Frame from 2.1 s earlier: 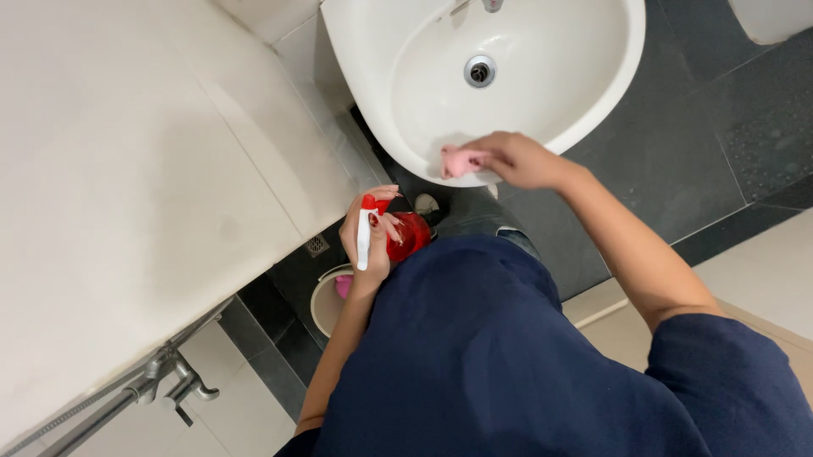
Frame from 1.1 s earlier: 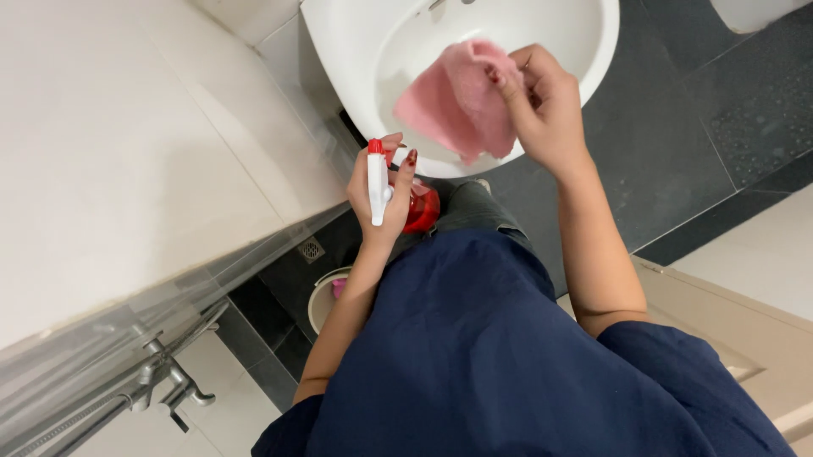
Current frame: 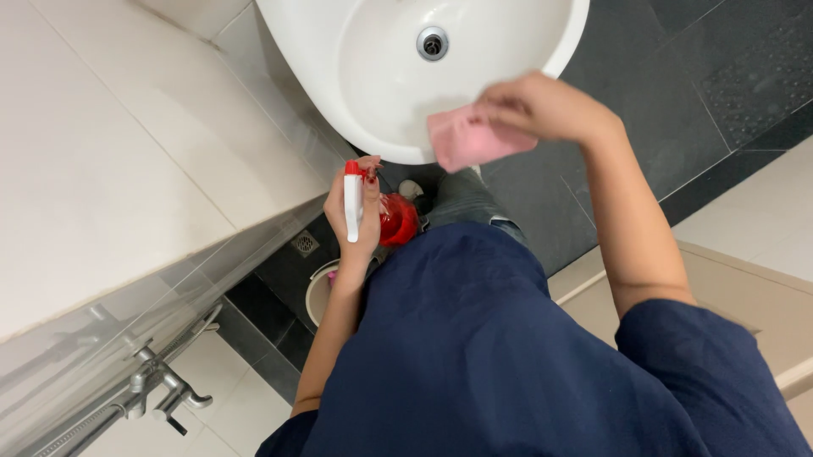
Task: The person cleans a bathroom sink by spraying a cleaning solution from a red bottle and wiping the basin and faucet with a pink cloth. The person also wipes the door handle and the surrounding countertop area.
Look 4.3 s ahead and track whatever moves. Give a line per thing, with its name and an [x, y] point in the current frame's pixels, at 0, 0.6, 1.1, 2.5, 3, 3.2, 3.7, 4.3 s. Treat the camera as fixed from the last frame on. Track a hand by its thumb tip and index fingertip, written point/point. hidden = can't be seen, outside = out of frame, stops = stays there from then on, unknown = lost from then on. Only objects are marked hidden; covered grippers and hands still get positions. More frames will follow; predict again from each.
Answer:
red spray bottle: [382, 215] [373, 214] [371, 220] [366, 226] [369, 225] [366, 226] [367, 230] [368, 237]
pink cloth: [475, 137] [462, 109] [367, 91] [354, 65] [354, 74] [359, 63] [329, 78] [361, 2]
left hand: [373, 174]/[371, 164] [359, 175]/[360, 167] [354, 191]/[356, 181] [355, 198]/[353, 186] [356, 198]/[357, 187] [355, 200]/[355, 188] [351, 202]/[353, 191] [353, 211]/[354, 198]
right hand: [481, 119]/[472, 115] [438, 129]/[449, 114] [324, 81]/[367, 59] [347, 70]/[356, 68] [339, 75]/[347, 69] [354, 56]/[351, 54] [313, 121]/[291, 75] outside

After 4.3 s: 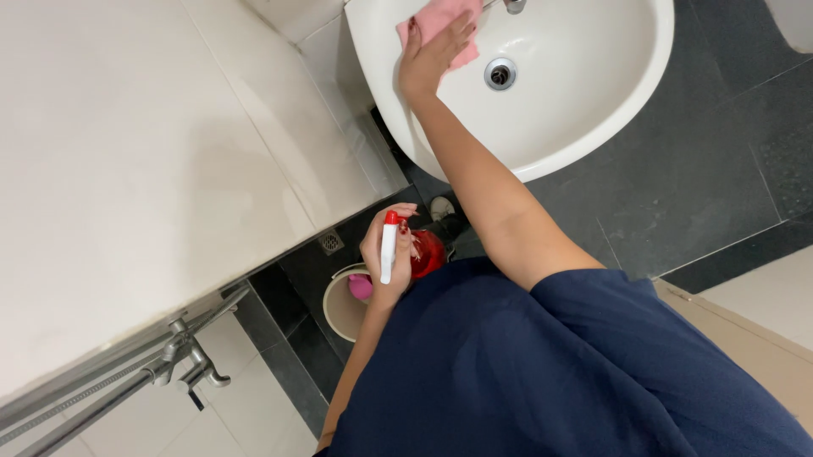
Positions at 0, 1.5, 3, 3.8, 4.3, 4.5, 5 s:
red spray bottle: [414, 251] [451, 247] [443, 200] [475, 200] [476, 216] [462, 228] [423, 253]
pink cloth: [441, 30] [573, 27] [639, 168] [701, 180] [800, 192] outside [727, 123]
left hand: [405, 224]/[407, 212] [440, 221]/[442, 209] [477, 155]/[456, 178] [511, 152]/[497, 168] [519, 173]/[502, 191] [504, 188]/[495, 198] [449, 204]/[433, 224]
right hand: [413, 24]/[467, 10] [551, 76]/[542, 30] [690, 187]/[661, 168] [759, 210]/[743, 171] outside outside [786, 152]/[766, 111]

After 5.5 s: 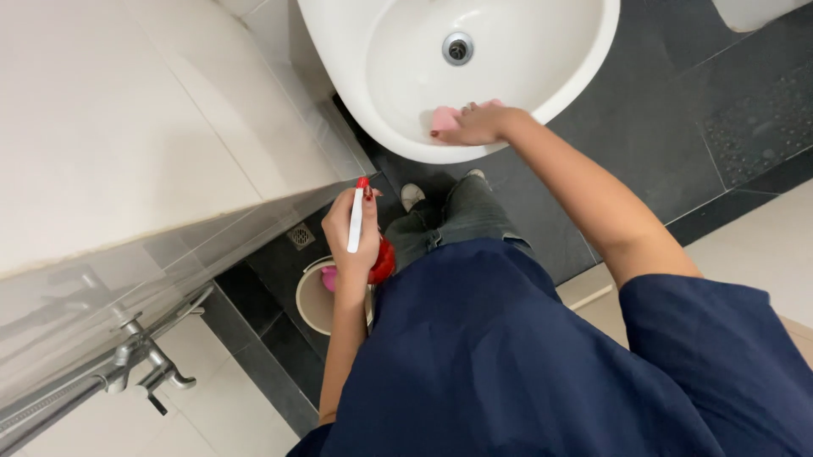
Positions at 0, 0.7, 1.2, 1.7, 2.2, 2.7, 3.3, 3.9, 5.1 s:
pink cloth: [457, 119] [405, 143] [629, 104] [490, 125] [451, 108] [396, 69] [437, 148] [419, 74] [394, 147]
left hand: [370, 193]/[372, 194] [364, 201]/[375, 199] [373, 189]/[384, 188] [372, 190]/[385, 192] [357, 194]/[369, 195] stops
right hand: [435, 139]/[453, 116] [417, 177]/[388, 155] [625, 128]/[627, 102] [537, 104]/[527, 64] [457, 129]/[461, 84] [410, 54]/[400, 49] [451, 164]/[419, 153] [390, 71]/[414, 53] [392, 182]/[381, 171]

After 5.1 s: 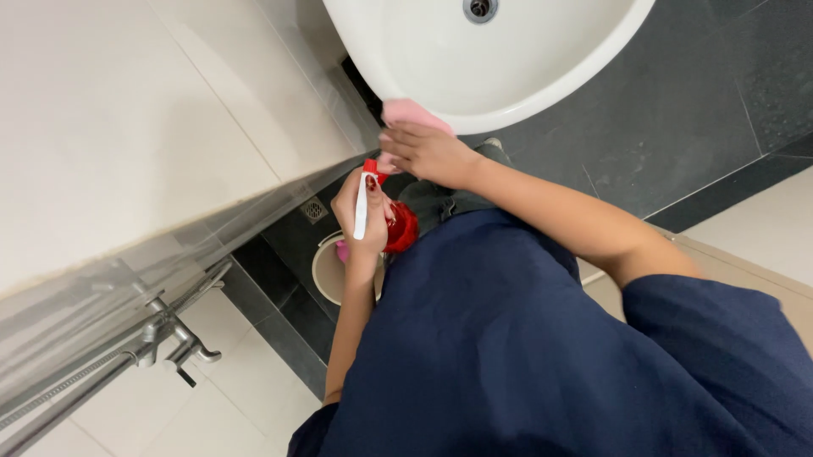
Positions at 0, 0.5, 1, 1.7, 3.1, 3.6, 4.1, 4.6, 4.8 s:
red spray bottle: [386, 218] [396, 222] [397, 224] [388, 223] [406, 187] [379, 216] [391, 208] [370, 219] [371, 214]
pink cloth: [409, 127] [483, 126] [482, 111] [433, 49] [430, 36] [510, 29] [396, 45] outside outside
left hand: [374, 180]/[387, 170] [384, 177]/[399, 173] [384, 178]/[399, 172] [371, 182]/[387, 177] [399, 155]/[409, 142] [367, 175]/[382, 170] [377, 170]/[391, 160] [352, 180]/[369, 174] [358, 180]/[372, 172]
right hand: [407, 165]/[395, 153] [497, 102]/[460, 89] [493, 106]/[514, 49] [389, 72]/[403, 54] [408, 73]/[414, 40] [504, 63]/[517, 24] [371, 67]/[382, 45] outside outside

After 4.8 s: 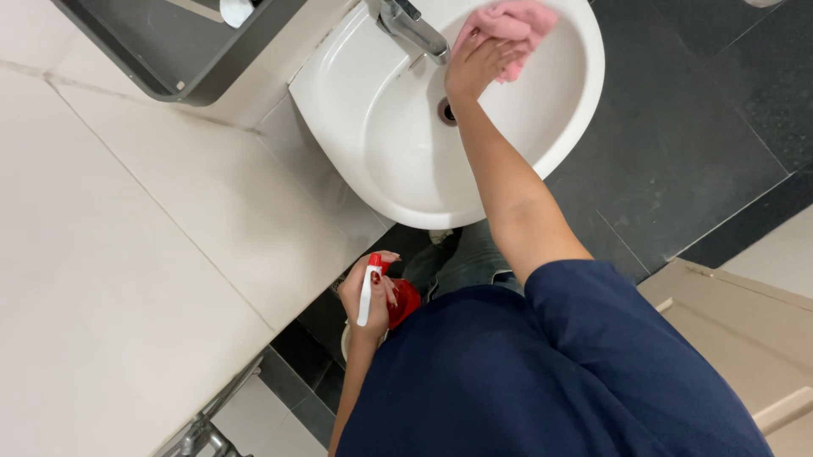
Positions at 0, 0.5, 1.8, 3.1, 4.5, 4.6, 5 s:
red spray bottle: [390, 297] [408, 275] [446, 259] [491, 244] [488, 219] [472, 225] [441, 232]
pink cloth: [508, 34] [401, 170] [452, 199] [547, 157] [576, 64] [552, 39] outside
left hand: [375, 269]/[387, 256] [397, 248]/[412, 235] [442, 225]/[452, 216] [490, 204]/[501, 205] [462, 193]/[489, 180] [443, 199]/[471, 186] [392, 218]/[429, 193]
right hand: [476, 32]/[513, 29] [399, 201]/[403, 169] [470, 207]/[460, 198] [548, 180]/[561, 154] [565, 83]/[595, 43] [543, 63]/[565, 22] outside

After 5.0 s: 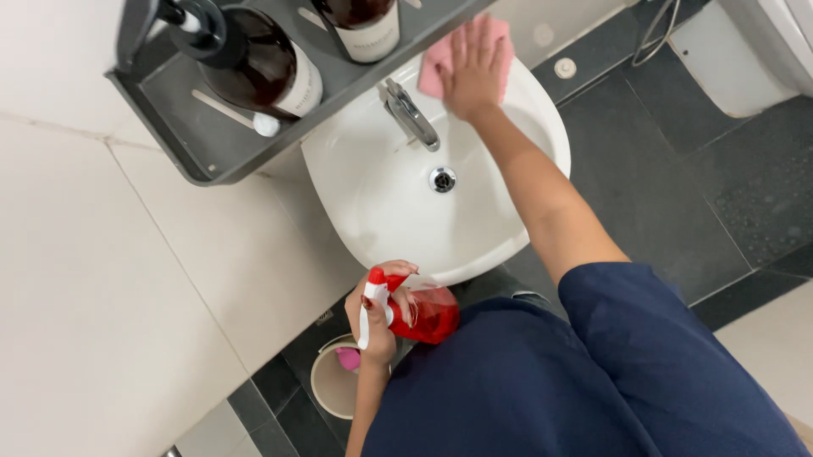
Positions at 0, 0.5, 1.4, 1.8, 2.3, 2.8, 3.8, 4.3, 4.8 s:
red spray bottle: [412, 311] [405, 319] [410, 340] [431, 316] [435, 251] [443, 191] [458, 134] stops
pink cloth: [466, 61] [485, 82] [500, 65] [553, 152] [573, 225] [578, 231] [540, 201] stops
left hand: [365, 299]/[406, 271] [358, 316]/[400, 282] [365, 329]/[401, 302] [400, 310]/[430, 283] [420, 244]/[443, 221] [450, 174]/[451, 162] [484, 186]/[447, 157] [601, 244]/[614, 224] [558, 228]/[559, 221]
right hand: [444, 63]/[460, 26] [480, 120]/[473, 85] [502, 68]/[521, 78] [560, 157]/[560, 172] [582, 248]/[597, 237] [605, 250]/[622, 247] [653, 260]/[652, 256] [560, 246]/[562, 242] [528, 247]/[528, 242]

